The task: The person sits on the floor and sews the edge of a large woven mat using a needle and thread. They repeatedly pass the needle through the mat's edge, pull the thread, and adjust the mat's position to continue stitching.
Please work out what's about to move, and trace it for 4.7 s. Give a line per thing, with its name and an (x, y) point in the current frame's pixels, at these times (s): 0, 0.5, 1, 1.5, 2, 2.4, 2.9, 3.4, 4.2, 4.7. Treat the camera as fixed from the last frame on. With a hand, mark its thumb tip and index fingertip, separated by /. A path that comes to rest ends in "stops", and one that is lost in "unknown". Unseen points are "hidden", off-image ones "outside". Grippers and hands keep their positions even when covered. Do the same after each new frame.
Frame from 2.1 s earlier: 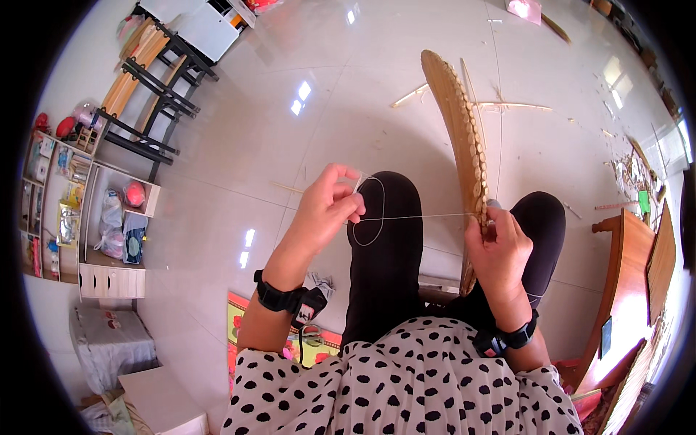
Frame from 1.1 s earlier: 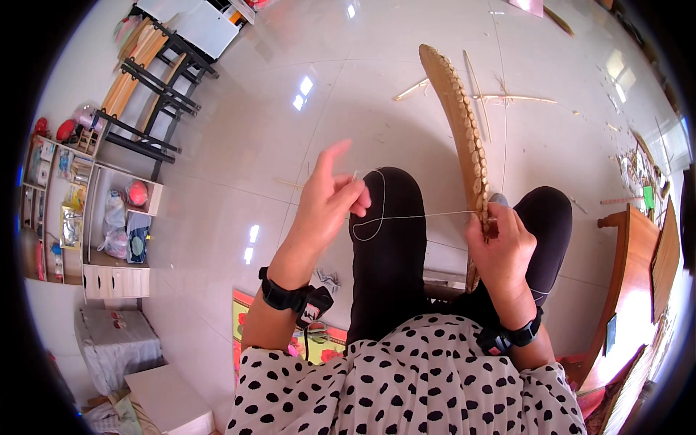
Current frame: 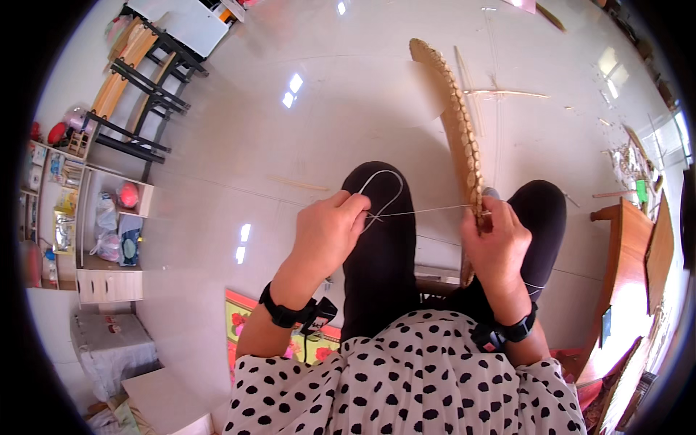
round woven stalk mat: (461, 152) (465, 153) (424, 168) (418, 160) (419, 167) (436, 156) (441, 150) (436, 149) (443, 141) (439, 139)
needle with white thread: (378, 207) (343, 188) (342, 229) (397, 178) (439, 251) (445, 232) (448, 196) (457, 200) (403, 231) (401, 238)
left hand: (358, 212)/(362, 208) (283, 184)/(280, 180) (324, 208)/(319, 200) (385, 185)/(386, 180) (438, 248)/(435, 250) (438, 232)/(436, 232) (430, 203)/(427, 199) (439, 225)/(437, 222) (391, 247)/(386, 243) (392, 244)/(394, 244)
right hand: (469, 212)/(484, 203) (479, 192)/(489, 184) (464, 181)/(472, 170) (455, 158)/(466, 148) (470, 207)/(481, 194) (466, 220)/(486, 193) (476, 223)/(493, 197) (488, 222)/(490, 196) (454, 244)/(451, 191) (436, 280)/(454, 185)

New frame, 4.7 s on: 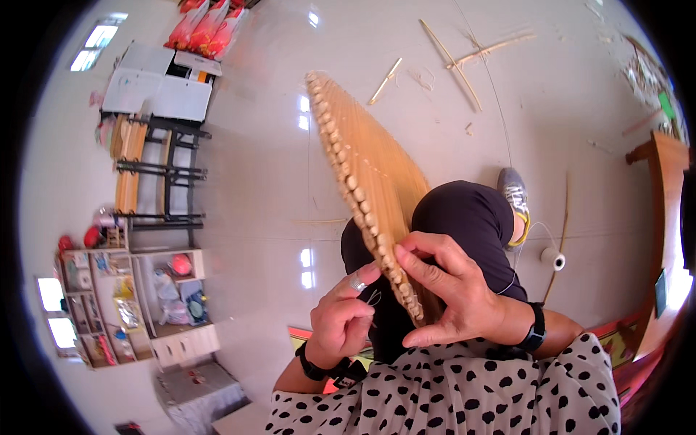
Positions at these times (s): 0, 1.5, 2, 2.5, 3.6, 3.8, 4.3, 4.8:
round woven stalk mat: (373, 196) (389, 188) (391, 186) (389, 187) (391, 186) (388, 187) (375, 181) (369, 185)
needle with white thread: (373, 299) (442, 249) (450, 249) (449, 249) (449, 248) (448, 249) (415, 260) (359, 276)
left hand: (365, 307)/(365, 309) (385, 273)/(379, 264) (392, 277)/(386, 268) (390, 277)/(384, 269) (388, 277)/(384, 265) (385, 273)/(382, 262) (369, 267)/(375, 259) (354, 274)/(357, 266)
right hand: (401, 344)/(398, 249) (441, 297)/(443, 234) (445, 296)/(446, 233) (443, 297)/(443, 235) (441, 299)/(441, 238) (436, 301)/(431, 239) (409, 307)/(404, 246) (388, 319)/(388, 248)

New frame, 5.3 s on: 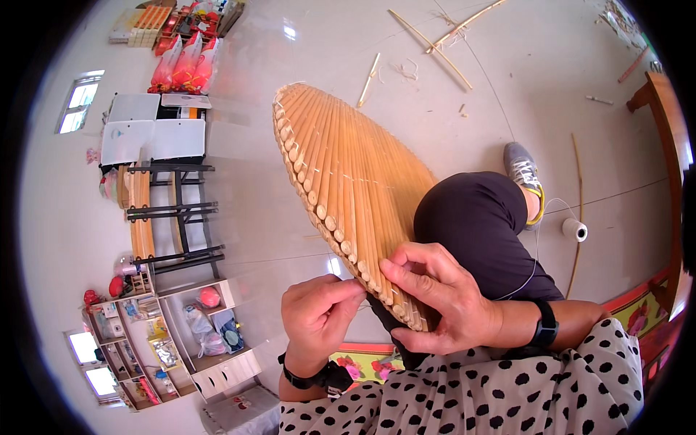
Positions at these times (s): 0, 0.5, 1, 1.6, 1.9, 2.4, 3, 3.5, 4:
round woven stalk mat: (359, 200) (359, 202) (358, 203) (357, 203) (360, 202) (364, 203) (389, 235) (383, 155) (437, 184)
needle with white thread: (367, 290) (367, 298) (366, 305) (375, 304) (376, 300) (363, 290) stops
left hand: (362, 292)/(356, 289) (363, 290)/(355, 290) (354, 294)/(352, 293) (360, 290)/(353, 292) (360, 289)/(351, 292) (318, 279)/(309, 245) (317, 233)/(313, 213) (354, 182)/(334, 187) (480, 285)/(448, 255)
right hand: (401, 332)/(385, 263) (398, 333)/(384, 266) (400, 331)/(383, 268) (401, 328)/(382, 267) (403, 326)/(384, 265) (406, 305)/(388, 254) (436, 293)/(425, 264) (426, 299)/(404, 288) (460, 242)/(485, 216)

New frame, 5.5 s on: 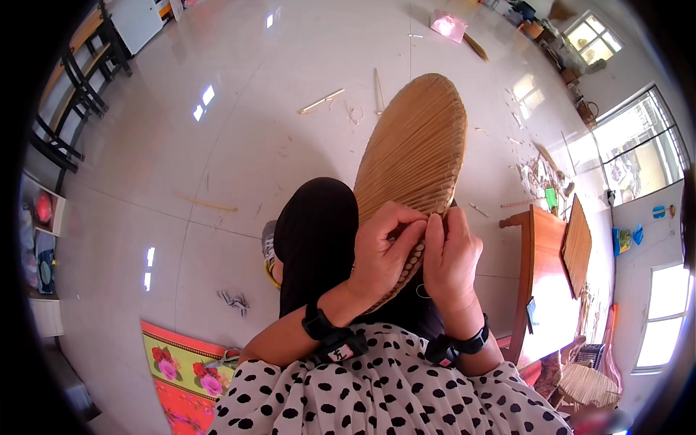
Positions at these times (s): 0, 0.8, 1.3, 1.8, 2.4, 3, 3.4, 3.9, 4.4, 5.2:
round woven stalk mat: (411, 179) (403, 178) (410, 184) (408, 181) (407, 183) (409, 186) (411, 186) (395, 171) (391, 171) (382, 174)
needle with white thread: (425, 221) (419, 222) (409, 213) (419, 222) (338, 203) (408, 239) (324, 221) (307, 288) (270, 272) (289, 225)
left hand: (420, 225)/(421, 223) (411, 223)/(412, 224) (395, 216)/(395, 211) (413, 219)/(414, 218) (266, 167)/(277, 176) (409, 246)/(408, 236) (260, 187)/(276, 176) (258, 264)/(256, 270) (217, 241)/(213, 242) (219, 192)/(230, 192)
right hand: (431, 217)/(442, 229) (423, 216)/(434, 225) (432, 211)/(442, 222) (426, 214)/(437, 225) (425, 215)/(440, 227) (424, 232)/(438, 236) (421, 233)/(437, 243) (403, 215)/(426, 229) (406, 207)/(426, 223) (397, 228)/(412, 222)

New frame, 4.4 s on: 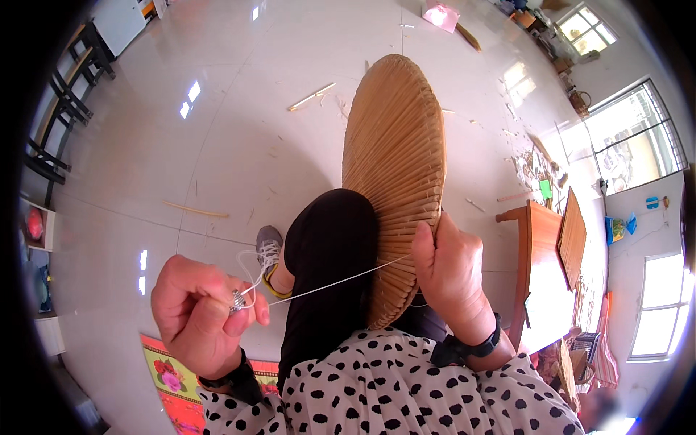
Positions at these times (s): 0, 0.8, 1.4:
round woven stalk mat: (396, 185) (386, 187) (364, 201)
needle with white thread: (272, 298) (287, 279) (255, 238)
left hand: (216, 286)/(212, 292) (212, 243)/(225, 243) (179, 207)/(193, 202)
right hand: (413, 225)/(433, 241) (403, 245)/(417, 237) (427, 222)/(437, 226)

